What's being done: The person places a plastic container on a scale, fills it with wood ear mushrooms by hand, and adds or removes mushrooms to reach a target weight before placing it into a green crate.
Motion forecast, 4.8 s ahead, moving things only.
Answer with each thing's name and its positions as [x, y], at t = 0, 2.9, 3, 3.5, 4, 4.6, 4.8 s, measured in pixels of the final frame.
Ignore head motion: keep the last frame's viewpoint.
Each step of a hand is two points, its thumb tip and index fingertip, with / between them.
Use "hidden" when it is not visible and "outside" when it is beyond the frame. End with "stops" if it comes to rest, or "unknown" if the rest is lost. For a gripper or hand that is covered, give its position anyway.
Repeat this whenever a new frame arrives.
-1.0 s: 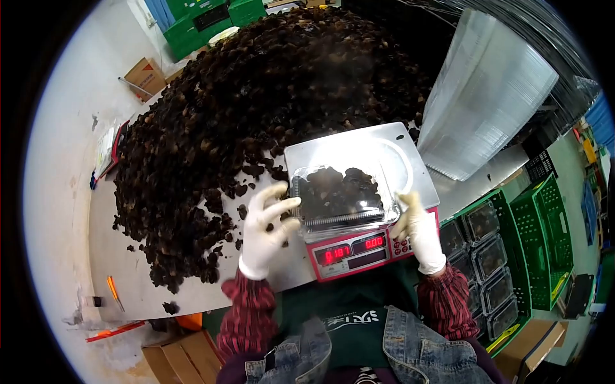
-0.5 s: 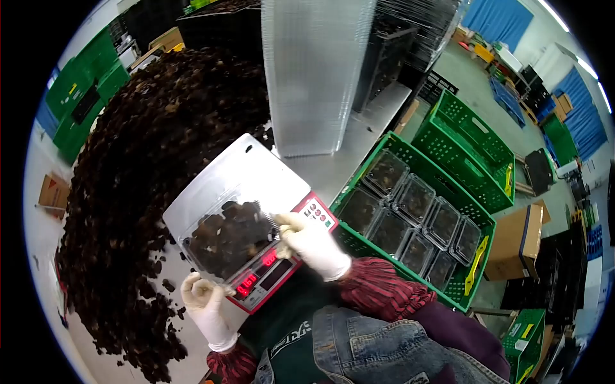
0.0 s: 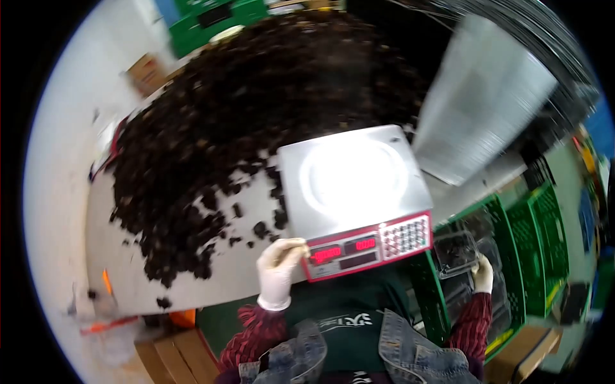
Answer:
clear plastic clamshell container: hidden [403, 100] [353, 163] [332, 178] stops
handful of wood ear mushrooms: hidden hidden hidden [254, 212] [243, 212] [345, 201] [339, 203]
left hand: [301, 250]/[303, 243] [259, 210]/[253, 212] [245, 207]/[241, 210] [268, 222]/[259, 195] [239, 205]/[238, 202] [354, 225]/[354, 208] [289, 172]/[289, 149]
right hand: [479, 257]/[475, 255] [428, 179]/[428, 175] [384, 214]/[383, 212] [417, 196]/[421, 191] [390, 199]/[395, 196] [376, 197]/[376, 195] [386, 191]/[386, 190]

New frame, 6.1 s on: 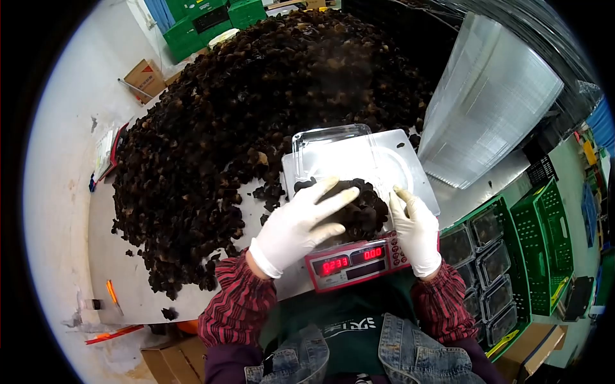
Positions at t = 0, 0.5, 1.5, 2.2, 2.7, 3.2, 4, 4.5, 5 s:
clear plastic clamshell container: [338, 184] [338, 184] [338, 184] [340, 211] [470, 253] [463, 281] hidden hidden hidden
left hand: [340, 231]/[355, 192] [270, 211]/[268, 199] [273, 180]/[275, 167] [302, 245]/[292, 215] [356, 272]/[359, 248] [302, 267]/[306, 261] [291, 211]/[287, 191] [237, 183]/[233, 181] unknown
right hand: [391, 203]/[398, 190] [418, 204]/[420, 195] [414, 214]/[413, 208] [386, 229]/[379, 213] [508, 260]/[503, 246] [478, 282]/[480, 284] [537, 51]/[553, 77] [538, 50]/[555, 69] unknown

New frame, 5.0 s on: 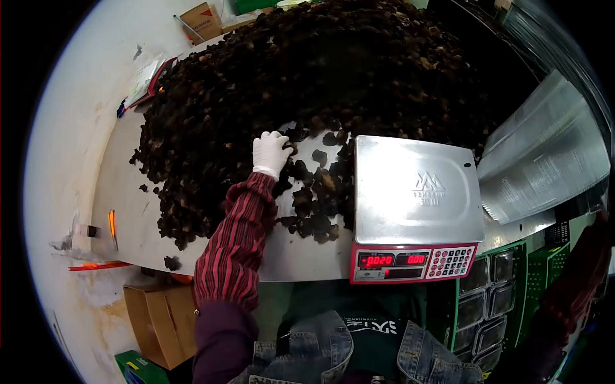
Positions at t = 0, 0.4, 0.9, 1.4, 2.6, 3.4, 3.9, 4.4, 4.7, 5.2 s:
clear plastic clamshell container: hidden [439, 191] [408, 180] [408, 180] [408, 180] [408, 180] [408, 180] [408, 180] [409, 186] [417, 197]
handful of wood ear mushrooms: hidden hidden hidden [298, 169] [414, 216] [405, 211] hidden hidden hidden hidden
handful of wood ear mushrooms: hidden hidden hidden hidden hidden [268, 162] [417, 208] [407, 208] hidden hidden

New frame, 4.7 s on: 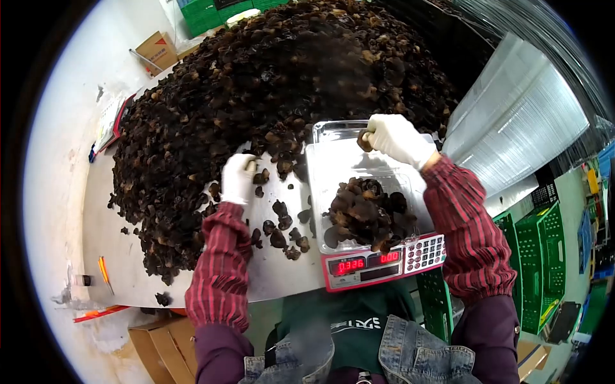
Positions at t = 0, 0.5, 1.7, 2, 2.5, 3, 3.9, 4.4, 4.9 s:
clear plastic clamshell container: [363, 187] [368, 199] [364, 189] [363, 189] [361, 187] [366, 213] [468, 337] [469, 324] [469, 324]
left hand: [250, 161]/[250, 157] [231, 211]/[226, 189] [278, 200]/[276, 190] [380, 208]/[388, 190] [325, 152]/[320, 124] [325, 245]/[316, 213] [333, 255]/[339, 242] [300, 262]/[305, 254] unknown
right hand: [365, 140]/[372, 139] [413, 222]/[418, 204] [388, 145]/[389, 142] [407, 190]/[404, 171] [469, 219]/[457, 221] [414, 226]/[407, 212] [488, 334]/[486, 330] [498, 305]/[497, 306] unknown

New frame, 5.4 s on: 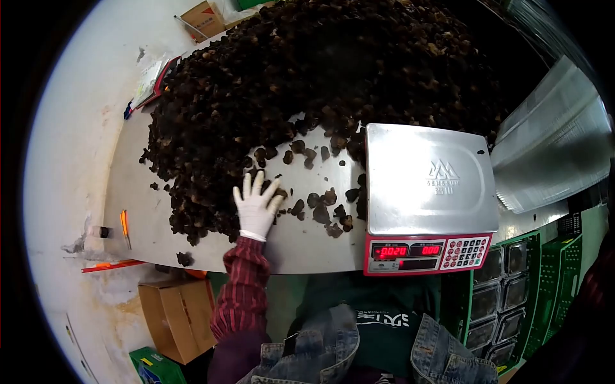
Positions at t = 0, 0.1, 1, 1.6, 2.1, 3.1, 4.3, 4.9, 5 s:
left hand: [276, 197]/[274, 182] [259, 195]/[259, 183] [262, 198]/[253, 182] [323, 144]/[313, 127] [310, 104]/[307, 84] [319, 93]/[313, 86] [309, 175]/[304, 172] [322, 191]/[319, 176] [294, 190]/[290, 176]

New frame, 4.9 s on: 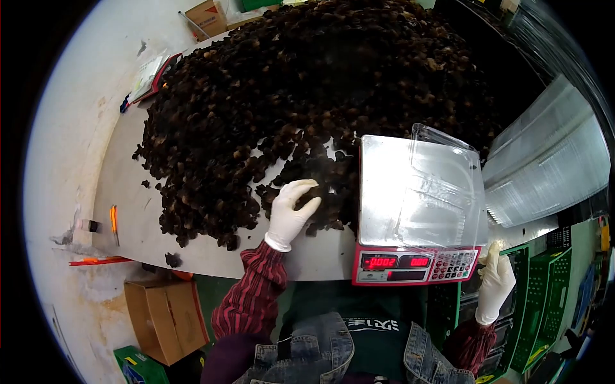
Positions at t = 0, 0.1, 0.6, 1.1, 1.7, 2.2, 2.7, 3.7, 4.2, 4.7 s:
handful of wood ear mushrooms: hidden hidden hidden hidden [298, 154] [438, 212] [416, 213] hidden hidden hidden
handful of wood ear mushrooms: hidden hidden hidden hidden hidden hidden [285, 196] [430, 203] [410, 205] [410, 205]
handful of wood ear mushrooms: hidden hidden hidden hidden hidden hidden hidden hidden [329, 162] [347, 151]
left hand: [315, 199]/[313, 185] [287, 197]/[284, 183] [205, 179]/[205, 163] [347, 226]/[349, 192] [301, 161]/[307, 147] [434, 231]/[454, 208] [304, 217]/[302, 183] [435, 235]/[453, 205] [345, 182]/[345, 158] [357, 159]/[354, 147]
right hand: [489, 254]/[489, 246] [489, 252]/[489, 244] [489, 242]/[483, 247] [491, 243]/[490, 240] [470, 223]/[469, 218] [455, 212]/[452, 206] [468, 214]/[461, 213] [457, 210]/[463, 199] [463, 214]/[466, 204] [465, 216]/[468, 207]

